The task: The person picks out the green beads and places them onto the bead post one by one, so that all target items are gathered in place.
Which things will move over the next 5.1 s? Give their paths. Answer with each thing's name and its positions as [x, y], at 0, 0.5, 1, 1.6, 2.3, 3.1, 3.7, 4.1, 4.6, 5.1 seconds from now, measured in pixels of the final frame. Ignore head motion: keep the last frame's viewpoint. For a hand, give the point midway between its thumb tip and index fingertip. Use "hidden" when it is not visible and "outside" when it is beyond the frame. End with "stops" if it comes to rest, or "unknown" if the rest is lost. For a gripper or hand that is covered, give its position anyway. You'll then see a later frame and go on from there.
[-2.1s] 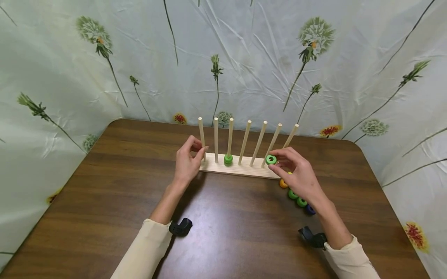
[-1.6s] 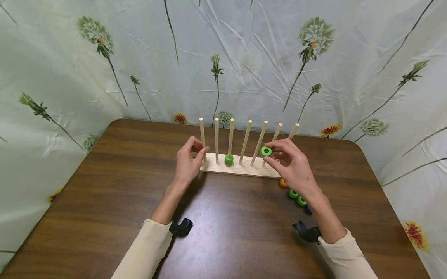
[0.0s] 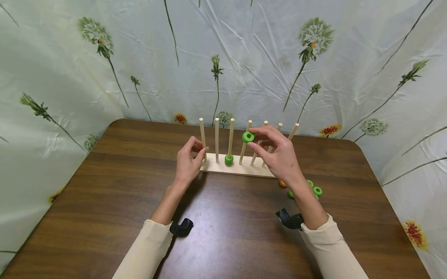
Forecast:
green ring bead: [248, 137] [246, 134] [244, 129] [239, 122] [234, 117] [232, 120] [230, 154] stops
right hand: [248, 139] [245, 136] [243, 131] [239, 123] [232, 119] [230, 120] [233, 126] [239, 134] [246, 143] [252, 148]

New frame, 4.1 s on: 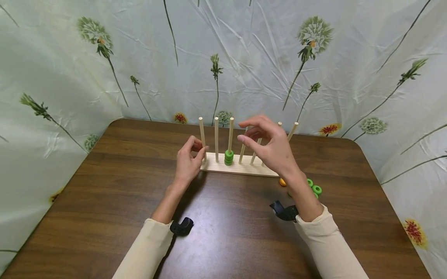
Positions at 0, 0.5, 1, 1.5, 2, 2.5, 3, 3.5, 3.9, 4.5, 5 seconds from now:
right hand: [238, 133] [245, 142] [251, 147] [258, 157] [267, 166] [276, 172] [280, 178] [285, 183] [287, 187] [290, 191] [290, 194]

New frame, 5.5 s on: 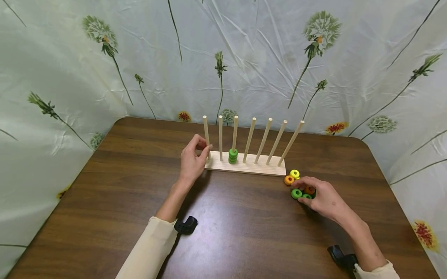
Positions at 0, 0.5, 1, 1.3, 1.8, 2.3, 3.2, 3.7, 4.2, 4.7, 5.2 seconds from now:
green ring bead: [297, 194] [293, 185] [293, 179] [292, 175] [289, 167] [285, 158] [271, 148] [264, 143] [259, 141] [255, 139] [248, 133]
right hand: [295, 195] [292, 184] [289, 180] [287, 175] [287, 167] [283, 160] [269, 150] [263, 147] [258, 143] [254, 142] [249, 137]

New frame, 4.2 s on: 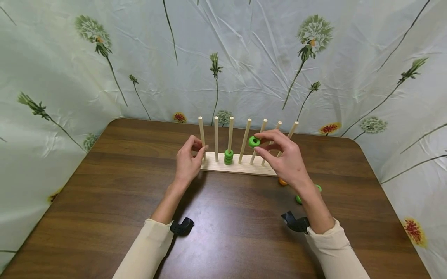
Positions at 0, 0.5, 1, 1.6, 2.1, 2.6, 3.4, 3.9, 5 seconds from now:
green ring bead: [254, 142] [250, 139] [244, 134] [239, 125] [236, 120] [233, 118] [229, 149] stops
right hand: [254, 144] [250, 143] [244, 137] [238, 127] [236, 123] [231, 120] [233, 118] [242, 132] [262, 150]

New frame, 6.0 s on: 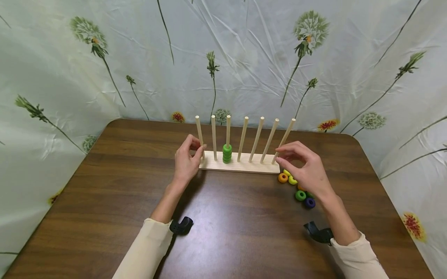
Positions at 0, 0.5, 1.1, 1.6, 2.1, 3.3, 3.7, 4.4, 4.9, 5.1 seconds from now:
green ring bead: hidden hidden [306, 180] [306, 180] [306, 180] [307, 178] [304, 172] [300, 161] [293, 156] [291, 153]
right hand: [276, 157] [283, 160] [296, 165] [301, 172] [303, 177] [305, 178] [304, 170] [297, 162] [291, 156] [290, 154]

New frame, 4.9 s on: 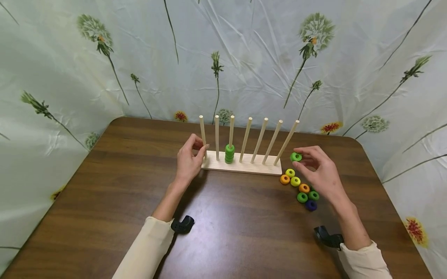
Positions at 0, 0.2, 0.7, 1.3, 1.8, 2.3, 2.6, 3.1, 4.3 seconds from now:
green ring bead: [295, 157] [294, 155] [286, 150] [270, 145] [259, 141] [248, 134] [242, 128] [237, 117] [230, 144]
right hand: [294, 158] [293, 156] [284, 151] [268, 147] [258, 143] [247, 137] [242, 131] [237, 119] [237, 126]

